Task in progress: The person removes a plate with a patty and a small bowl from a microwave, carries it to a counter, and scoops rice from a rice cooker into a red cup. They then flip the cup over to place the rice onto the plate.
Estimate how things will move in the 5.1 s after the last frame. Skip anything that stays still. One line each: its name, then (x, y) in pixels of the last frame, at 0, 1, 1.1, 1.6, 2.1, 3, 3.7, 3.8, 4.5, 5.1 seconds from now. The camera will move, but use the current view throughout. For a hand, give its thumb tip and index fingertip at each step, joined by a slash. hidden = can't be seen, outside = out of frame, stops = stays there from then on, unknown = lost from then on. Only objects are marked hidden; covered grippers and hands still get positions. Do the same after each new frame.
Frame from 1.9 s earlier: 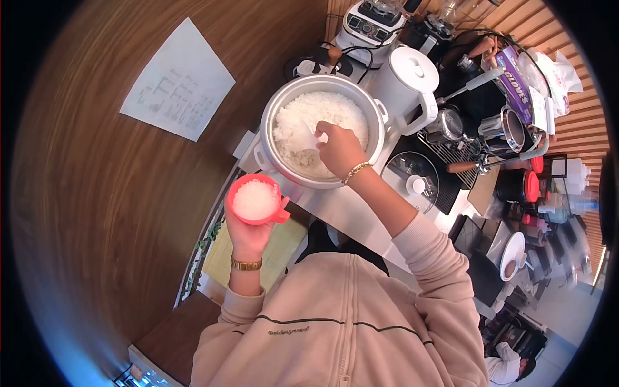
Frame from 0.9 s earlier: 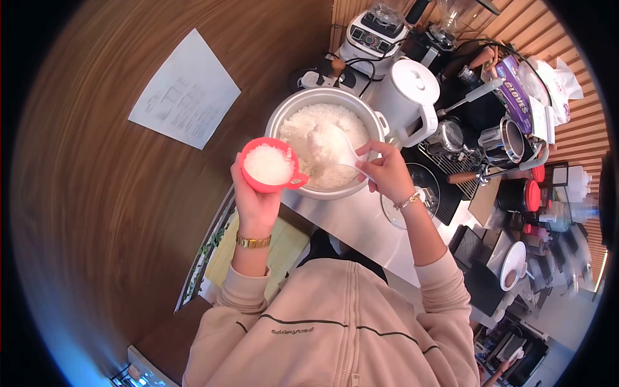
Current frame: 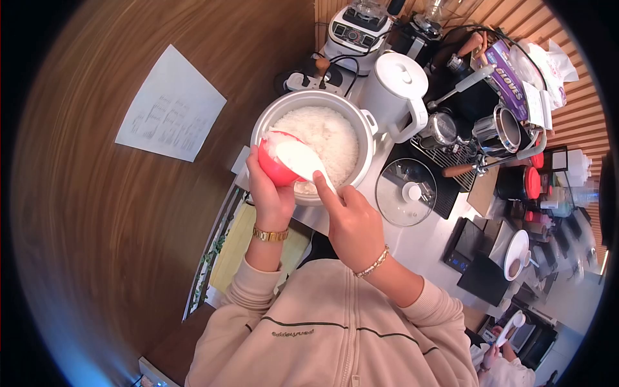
red plastic cup: (281, 160) (288, 164) (292, 154) (302, 147) (295, 164) (294, 175) (293, 169) (293, 169) (280, 164) (230, 212)
white rice paddle: (309, 164) (333, 158) (346, 163) (361, 178) (373, 144) (306, 173) (297, 176) (297, 176) (288, 170) (297, 156)
molded portion of white rice: (284, 152) hidden hidden hidden (295, 163) hidden (307, 158) (307, 158) (291, 152) (229, 211)
left hand: (252, 148)/(274, 135) (273, 144)/(293, 138) (276, 142)/(296, 135) (295, 140)/(311, 134) (266, 147)/(294, 137) (268, 153)/(298, 143) (253, 162)/(275, 141) (255, 163)/(275, 142) (244, 160)/(260, 135) (202, 211)/(219, 189)
right hand: (338, 211)/(319, 175) (353, 186)/(350, 165) (357, 195)/(354, 176) (367, 210)/(369, 191) (391, 174)/(390, 157) (332, 171)/(337, 169) (318, 182)/(330, 201) (320, 180)/(334, 202) (314, 179)/(328, 197) (328, 163)/(331, 162)

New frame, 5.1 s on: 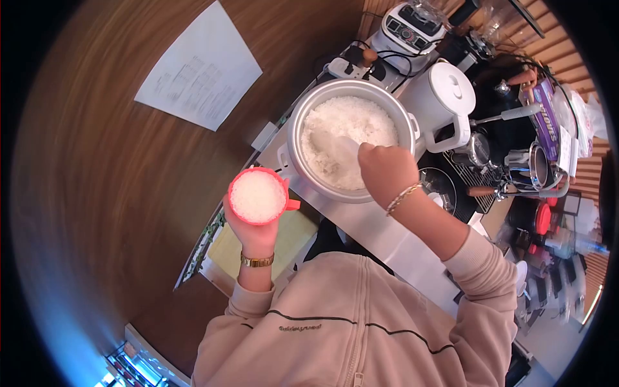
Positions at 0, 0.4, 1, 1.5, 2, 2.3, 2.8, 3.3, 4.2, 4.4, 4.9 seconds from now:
red plastic cup: (258, 196) (252, 202) (303, 167) (339, 150) (336, 153) (340, 154) (346, 156) (343, 152) (343, 137) (343, 138) (353, 154)
white rice paddle: (341, 149) (357, 154) (371, 140) (358, 158) (409, 146) (363, 165) (364, 160) (359, 137) (367, 143) (383, 170) (391, 143)
molded portion of white rice: (257, 195) (251, 201) (306, 163) (337, 143) (341, 149) (343, 151) (346, 155) (349, 158) (340, 132) (346, 133) (353, 152)
left hand: (227, 191)/(249, 169) (221, 198)/(243, 175) (266, 155)/(287, 143) (310, 132)/(325, 125) (312, 128)/(324, 124) (321, 124)/(341, 120) (328, 125)/(346, 124) (329, 118)/(344, 117) (321, 115)/(339, 109) (322, 116)/(343, 113) (334, 125)/(351, 123)
right hand: (373, 163)/(375, 163) (367, 159)/(369, 157) (396, 158)/(398, 155) (377, 216)/(380, 172) (426, 184)/(427, 162) (393, 182)/(395, 186) (385, 170)/(390, 182) (378, 144)/(398, 170) (390, 154)/(399, 186) (404, 176)/(408, 193) (411, 150)/(409, 168)

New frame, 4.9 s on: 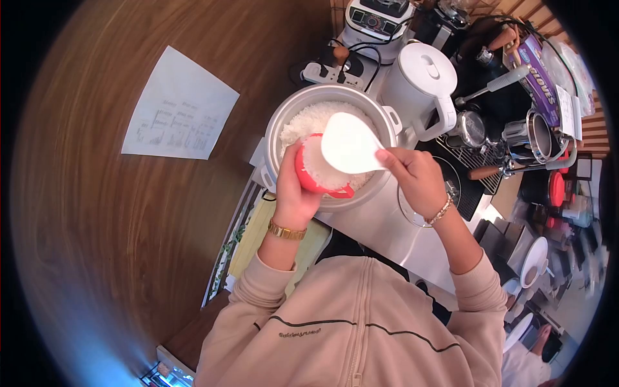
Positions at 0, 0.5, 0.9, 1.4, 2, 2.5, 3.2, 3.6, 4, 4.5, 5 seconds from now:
red plastic cup: (324, 165) (314, 161) (313, 158) (307, 154) (324, 179) (328, 179) (321, 170) (312, 165) (304, 161) (313, 173) (287, 175)
white rice paddle: (358, 148) (361, 152) (339, 168) (342, 176) (344, 140) (353, 143) (339, 176) (326, 174) (355, 177) (337, 169) (339, 153)
molded portion of white rice: (323, 164) (313, 159) (311, 152) (309, 146) (328, 177) (331, 179) (318, 168) (309, 161) (307, 156) (313, 176) (289, 173)
left hand: (299, 141)/(317, 134) (282, 140)/(304, 129) (280, 144)/(297, 128) (278, 137)/(295, 125) (301, 144)/(331, 146) (307, 145)/(328, 144) (290, 144)/(310, 135) (277, 153)/(294, 138) (270, 147)/(289, 135) (277, 153)/(296, 142) (253, 159)/(271, 149)
right hand: (379, 152)/(384, 170) (389, 154)/(395, 175) (356, 179)/(365, 210) (371, 177)/(387, 194) (373, 147)/(367, 135) (383, 143)/(384, 143) (364, 176)/(382, 204) (342, 186)/(361, 220) (366, 187)/(378, 207) (357, 173)/(375, 202) (365, 159)/(378, 177)

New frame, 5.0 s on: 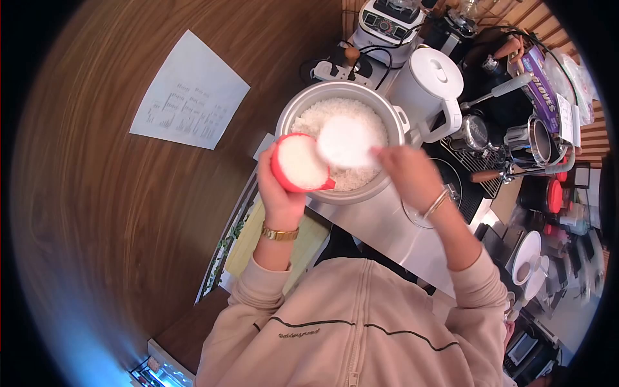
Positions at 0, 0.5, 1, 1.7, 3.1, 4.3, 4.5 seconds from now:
red plastic cup: (301, 163) (270, 190) (265, 190) (304, 167) (308, 153) (315, 147) (312, 148)
white rice paddle: (352, 144) (329, 116) (329, 159) (361, 132) (335, 160) (347, 160) (371, 130)
molded portion of white rice: (303, 161) (270, 189) (264, 188) (308, 162) (307, 146) (311, 140) (313, 146)
left hand: (268, 145)/(286, 136) (236, 180)/(254, 165) (234, 182)/(250, 166) (269, 154)/(287, 142) (280, 134)/(297, 125) (289, 128)/(309, 118) (285, 129)/(304, 118)
right hand: (378, 151)/(388, 170) (354, 129)/(350, 119) (347, 166)/(350, 161) (379, 155)/(383, 154) (355, 165)/(365, 183) (369, 167)/(378, 177) (386, 141)/(394, 161)

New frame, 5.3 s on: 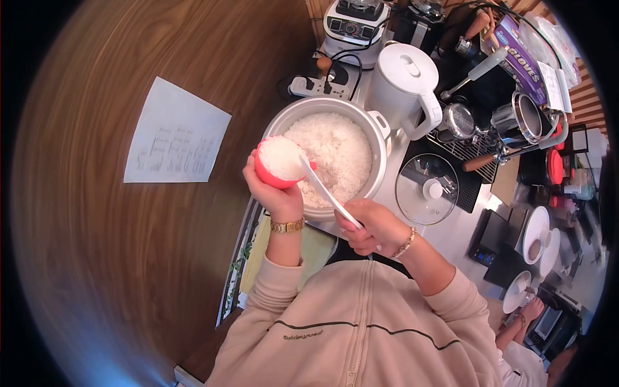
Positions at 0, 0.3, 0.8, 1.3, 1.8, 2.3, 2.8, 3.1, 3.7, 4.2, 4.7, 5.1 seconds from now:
red plastic cup: (280, 162) (276, 159) (271, 170) (250, 177) (261, 190) (409, 210) (520, 288) (538, 294) (543, 275) (557, 267) (557, 255) (543, 233)
white rice paddle: (323, 189) (334, 185) (326, 180) (322, 184) (315, 170) (325, 182) (335, 193) stops
molded portion of white rice: (281, 158) (276, 154) (271, 167) (249, 168) (251, 181) (404, 199) (516, 283) (535, 291) (540, 274) (556, 266) (555, 253) hidden
left hand: (247, 158)/(260, 143) (243, 158)/(256, 138) (242, 167)/(257, 147) (212, 198)/(236, 157) (238, 217)/(246, 167) (385, 248)/(400, 176) (503, 311)/(513, 252) (536, 320)/(551, 265) (540, 293)/(546, 254) (525, 257)/(530, 238) (527, 242)/(530, 224) (529, 241)/(531, 222)
right hand: (340, 208)/(357, 226) (350, 197)/(365, 222) (353, 183)/(364, 196) (345, 194)/(346, 187) (346, 199)/(345, 169) (424, 276)/(475, 223) (519, 316)/(541, 261) (529, 314)/(547, 273) (543, 293)/(543, 266) (561, 282)/(560, 264) (561, 263)/(559, 252) (536, 234)/(549, 228)

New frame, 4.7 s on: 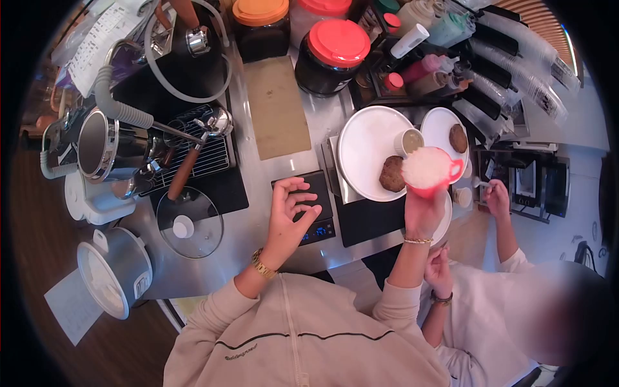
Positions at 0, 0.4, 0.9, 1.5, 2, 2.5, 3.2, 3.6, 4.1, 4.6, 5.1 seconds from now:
red plastic cup: (427, 171) (372, 156) (362, 157) (365, 157) (377, 154) (395, 155) (450, 202) (285, 314) (166, 362) (118, 342) (109, 330)
white rice paddle: (113, 302) (113, 302) (113, 302) (113, 302) (113, 302) (113, 302) (113, 302) (113, 302) (113, 302) (107, 302) (85, 285)
molded portion of white rice: (427, 167) hidden hidden hidden hidden (365, 158) stops
left hand: (317, 210)/(302, 180) (324, 203)/(307, 173) (318, 190)/(305, 163) (346, 145)/(353, 135) (326, 143)/(333, 127) (305, 169)/(309, 152) (323, 253)/(325, 242) (315, 346)/(235, 334) (195, 377)/(149, 350) (115, 356)/(111, 333) (111, 345)/(105, 329)
right hand: (443, 186)/(438, 158) (354, 169)/(382, 138) (352, 172)/(371, 134) (355, 169)/(372, 139) (362, 169)/(387, 137) (379, 166)/(411, 140) (465, 231)/(455, 184) (323, 330)/(264, 272) (187, 324)/(171, 294) (115, 302)/(111, 298) (94, 287)/(88, 280)

